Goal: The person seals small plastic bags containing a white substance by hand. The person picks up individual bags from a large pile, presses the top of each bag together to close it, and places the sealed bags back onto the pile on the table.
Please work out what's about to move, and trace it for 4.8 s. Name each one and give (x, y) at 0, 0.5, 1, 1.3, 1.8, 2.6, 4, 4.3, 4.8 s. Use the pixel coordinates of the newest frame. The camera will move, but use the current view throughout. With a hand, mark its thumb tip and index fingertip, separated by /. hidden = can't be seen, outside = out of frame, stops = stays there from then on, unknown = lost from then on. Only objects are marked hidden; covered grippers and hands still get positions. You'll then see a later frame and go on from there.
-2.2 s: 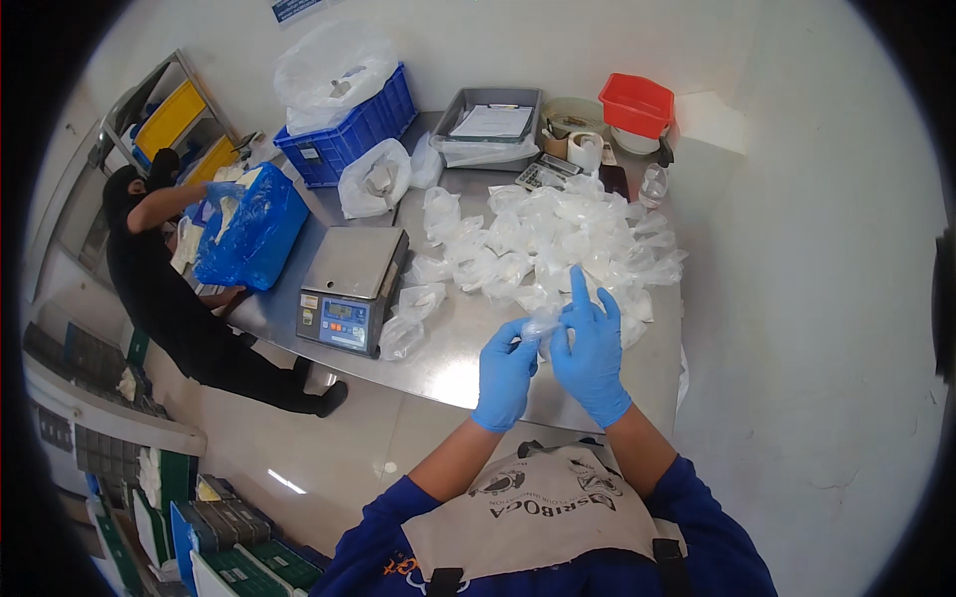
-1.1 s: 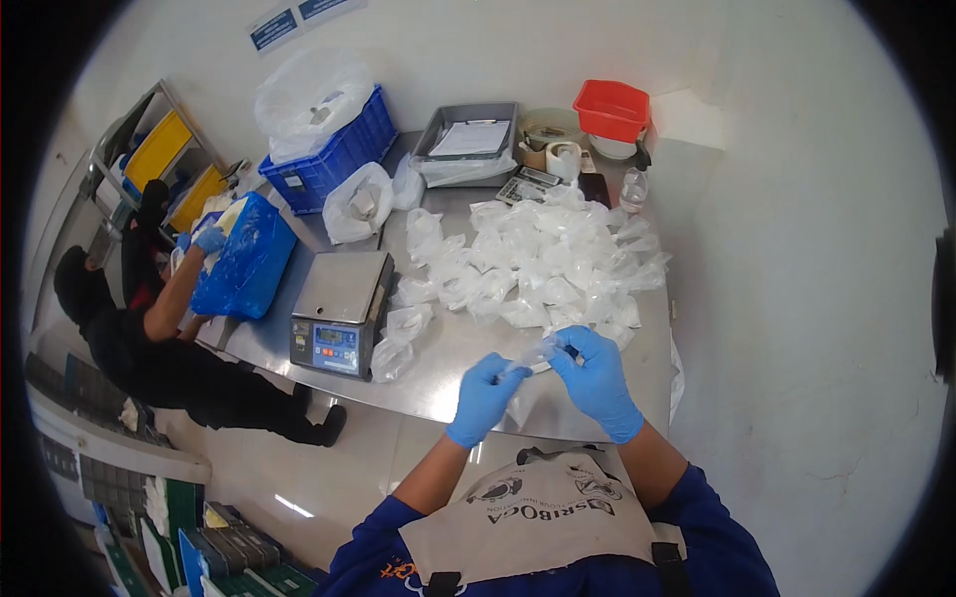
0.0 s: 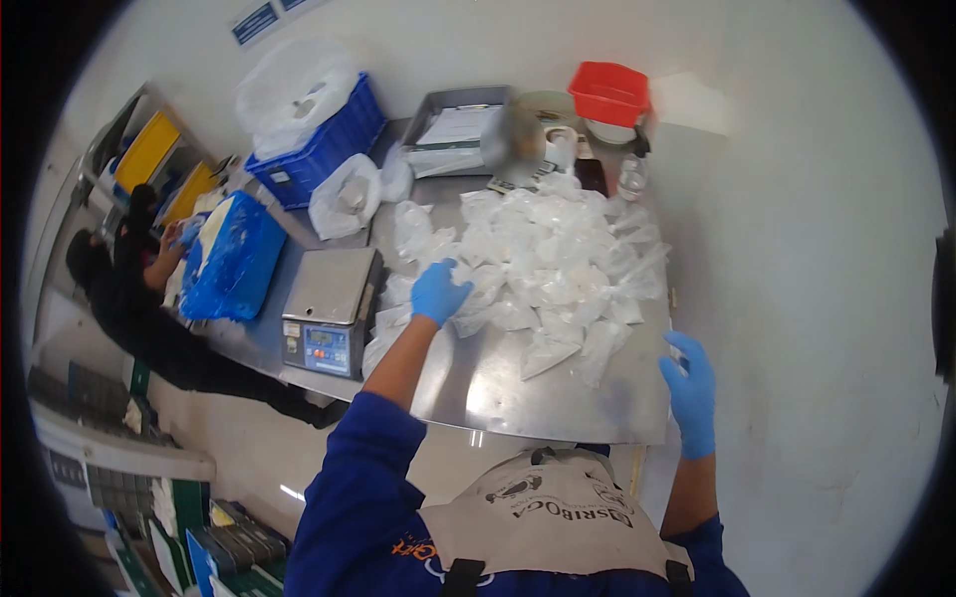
small clear bag of white powder: (471, 284) (481, 296) (469, 421) (460, 396) (489, 431) (555, 376) (604, 384) (569, 418) (579, 402)
left hand: (462, 282)/(451, 273) (448, 278)/(453, 280) (442, 399)/(446, 397) (446, 411)/(432, 393) (459, 421)/(459, 420) (563, 387)/(546, 346) (584, 371)/(589, 364) (546, 379)/(545, 367) (569, 396)/(580, 391)
right hand: (664, 363)/(670, 338) (615, 354)/(610, 331) (486, 393)/(485, 382) (486, 368)/(489, 365) (490, 409)/(495, 397) (585, 372)/(580, 364) (578, 436)/(559, 434) (575, 400)/(558, 376) (585, 375)/(575, 349)

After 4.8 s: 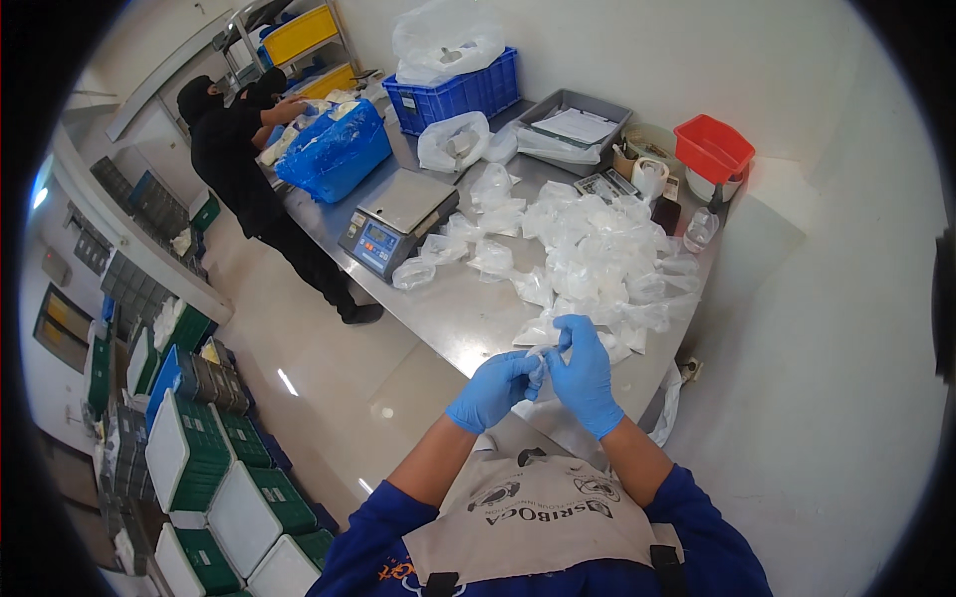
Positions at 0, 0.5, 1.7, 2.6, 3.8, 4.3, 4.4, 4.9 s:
small clear bag of white powder: (538, 367) (514, 396) hidden hidden hidden hidden hidden hidden
small clear bag of white powder: (491, 258) (491, 258) (491, 258) (481, 268) (454, 325) (475, 337) (469, 342) (444, 311)
left hand: (534, 360)/(547, 363) (504, 385)/(523, 380) (510, 324)/(519, 307) (466, 251)/(471, 253) (441, 305)/(441, 300) (448, 331)/(453, 323) (445, 327)/(451, 318) (446, 297)/(457, 281)
right hand: (557, 351)/(558, 321) (513, 384)/(515, 381) (596, 381)/(598, 381) (497, 316)/(502, 312) (463, 329)/(472, 324) (497, 319)/(501, 341) (490, 321)/(497, 341) (441, 303)/(447, 294)

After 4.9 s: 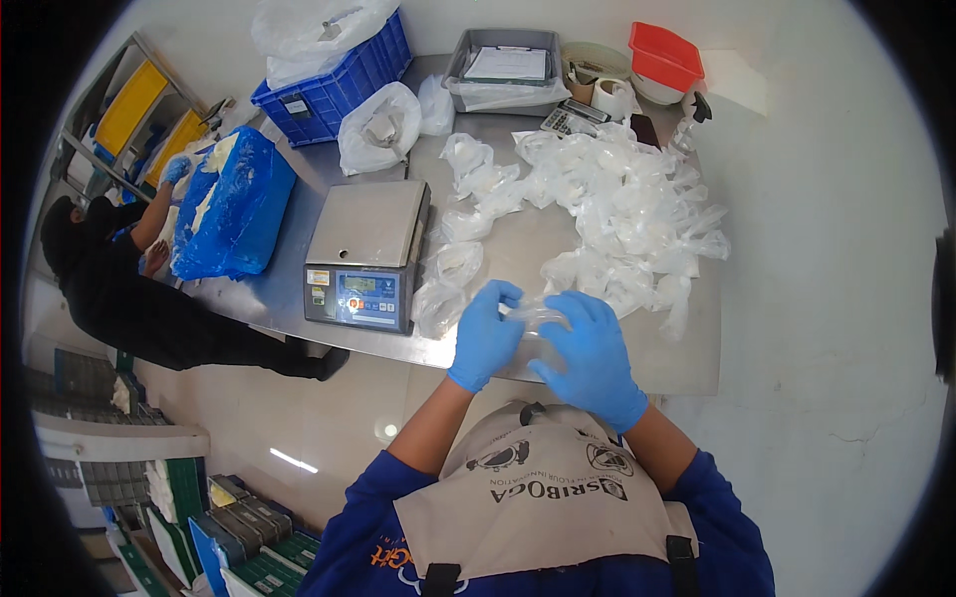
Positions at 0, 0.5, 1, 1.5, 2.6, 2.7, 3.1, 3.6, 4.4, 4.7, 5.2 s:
small clear bag of white powder: (533, 340) (560, 325) (567, 354) (529, 377) (556, 273) (552, 281) (543, 287) (543, 352) (544, 245) stops
small clear bag of white powder: (436, 309) (436, 309) (436, 309) (436, 309) (436, 309) (436, 309) (436, 309) (436, 309) (445, 288) (448, 320) (531, 342)
left hand: (518, 321)/(519, 297) (523, 348)/(524, 332) (586, 335)/(585, 356) (551, 358)/(540, 364) (545, 279)/(553, 283) (539, 284)/(547, 288) (528, 275)/(545, 268) (527, 334)/(535, 345) (459, 295)/(451, 275) (437, 325)/(428, 326) (516, 347)/(516, 350)
right hand: (551, 340)/(555, 326) (598, 263)/(614, 270) (562, 278)/(584, 279) (605, 330)/(599, 325) (561, 278)/(583, 222) (562, 276)/(575, 233) (547, 287)/(549, 277) (578, 270)/(579, 270) (638, 318)/(637, 315) (591, 316)/(590, 314) (554, 328)/(542, 318)

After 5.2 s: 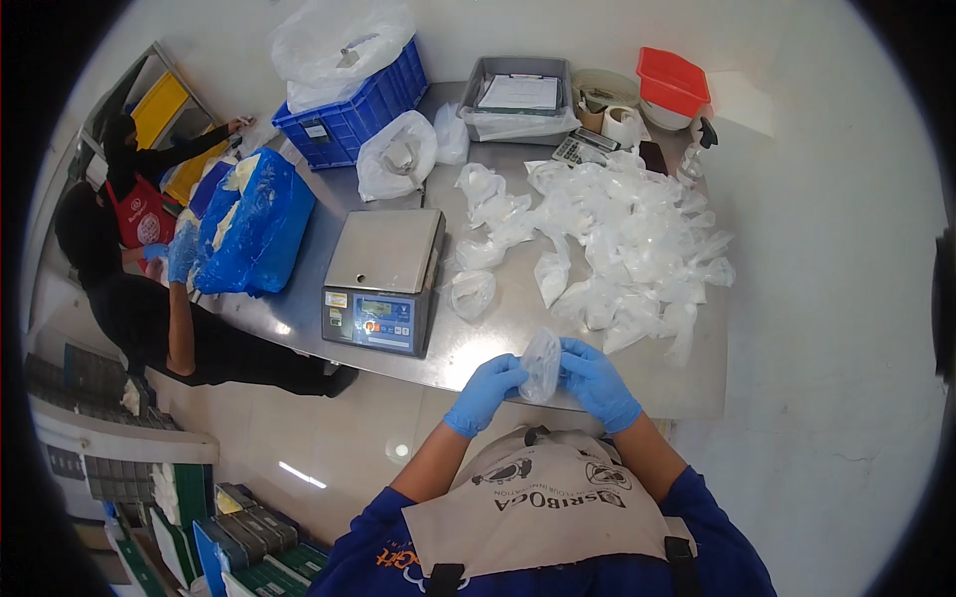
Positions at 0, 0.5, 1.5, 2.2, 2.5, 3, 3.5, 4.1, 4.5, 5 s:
small clear bag of white powder: (539, 367) (542, 349) (534, 358) (537, 363) (571, 335) (576, 379) (546, 393) (547, 410) (519, 387) (547, 383)
left hand: (525, 372)/(524, 375) (510, 347)/(508, 339) (523, 349)/(526, 335) (537, 353)/(544, 326) (517, 352)/(519, 340) (590, 394)/(602, 374) (583, 351)/(585, 367) (564, 372)/(560, 387) (522, 350)/(518, 357) (550, 333)/(562, 322)
right hand: (562, 355)/(551, 345) (577, 349)/(581, 345) (541, 377)/(550, 363) (553, 346)/(566, 347) (636, 297)/(632, 311) (560, 335)/(564, 344) (572, 326)/(582, 327) (659, 277)/(668, 273) (604, 353)/(595, 337) (571, 337)/(567, 325)

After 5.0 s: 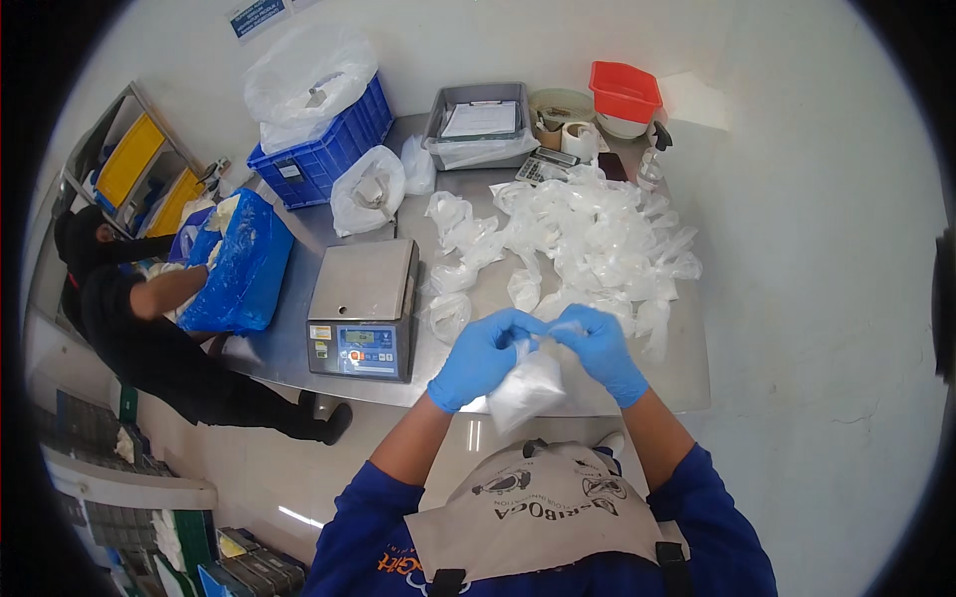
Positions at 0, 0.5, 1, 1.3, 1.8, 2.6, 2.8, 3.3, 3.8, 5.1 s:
small clear bag of white powder: (526, 388) (521, 334) (543, 346) (548, 349) (520, 377) (533, 332) stops
small clear bag of white powder: (450, 315) (450, 315) (450, 315) (450, 315) (450, 315) (444, 316) (447, 314) (463, 309) (578, 354) (660, 406)
left hand: (523, 340)/(533, 329) (519, 331)/(529, 327) (536, 330)/(546, 322) (569, 374)/(572, 374) (520, 380)/(513, 374) (431, 332)/(420, 330) (428, 324)/(421, 330) (443, 323)/(444, 327) (569, 389)/(572, 377) (633, 409)/(634, 402)
right hand: (544, 343)/(539, 333) (534, 335)/(534, 311) (546, 345)/(548, 340) (542, 326)/(548, 330) (568, 366)/(564, 361) (561, 399)/(559, 393) (546, 418)/(544, 404) (545, 405)/(541, 393) (604, 350)/(589, 334) (678, 395)/(675, 386)

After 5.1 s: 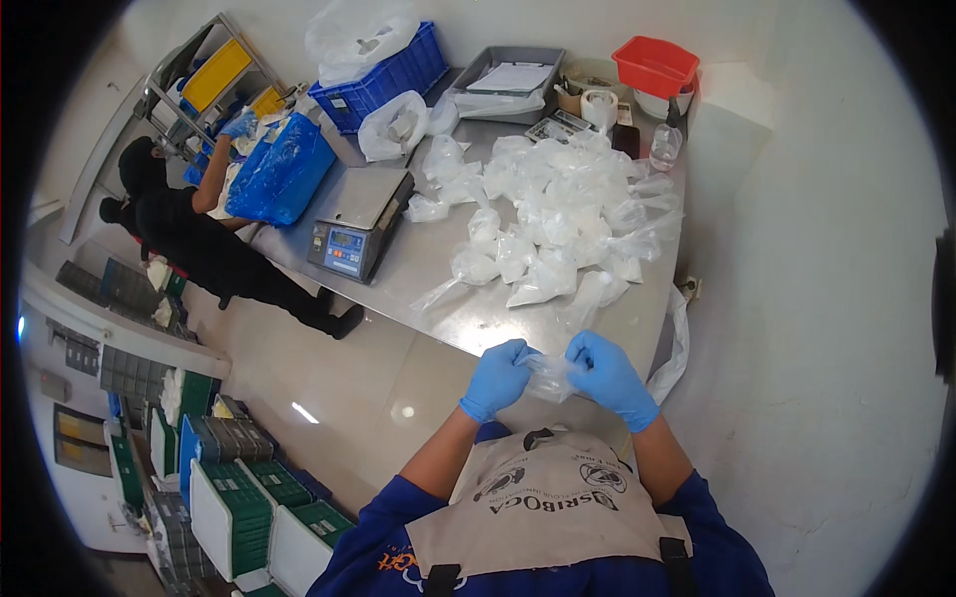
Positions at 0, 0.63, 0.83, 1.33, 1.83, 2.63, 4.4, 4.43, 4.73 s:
small clear bag of white powder: (550, 376) (532, 365) (526, 357) (560, 362) (566, 336) (574, 335) (538, 341) (541, 365) (515, 344)
left hand: (528, 369)/(534, 363) (523, 365)/(517, 348) (515, 335)/(511, 327) (553, 335)/(546, 330) (523, 316)/(513, 310) (543, 363)/(547, 341) (518, 298)/(526, 276) (525, 315)/(539, 288) (518, 317)/(521, 303)
right hand: (574, 373)/(574, 362) (555, 362)/(553, 356) (540, 381)/(541, 362) (556, 368)/(565, 364) (590, 350)/(598, 350) (612, 277)/(606, 270) (519, 380)/(506, 373) (524, 371)/(511, 361) (531, 347)/(519, 305)

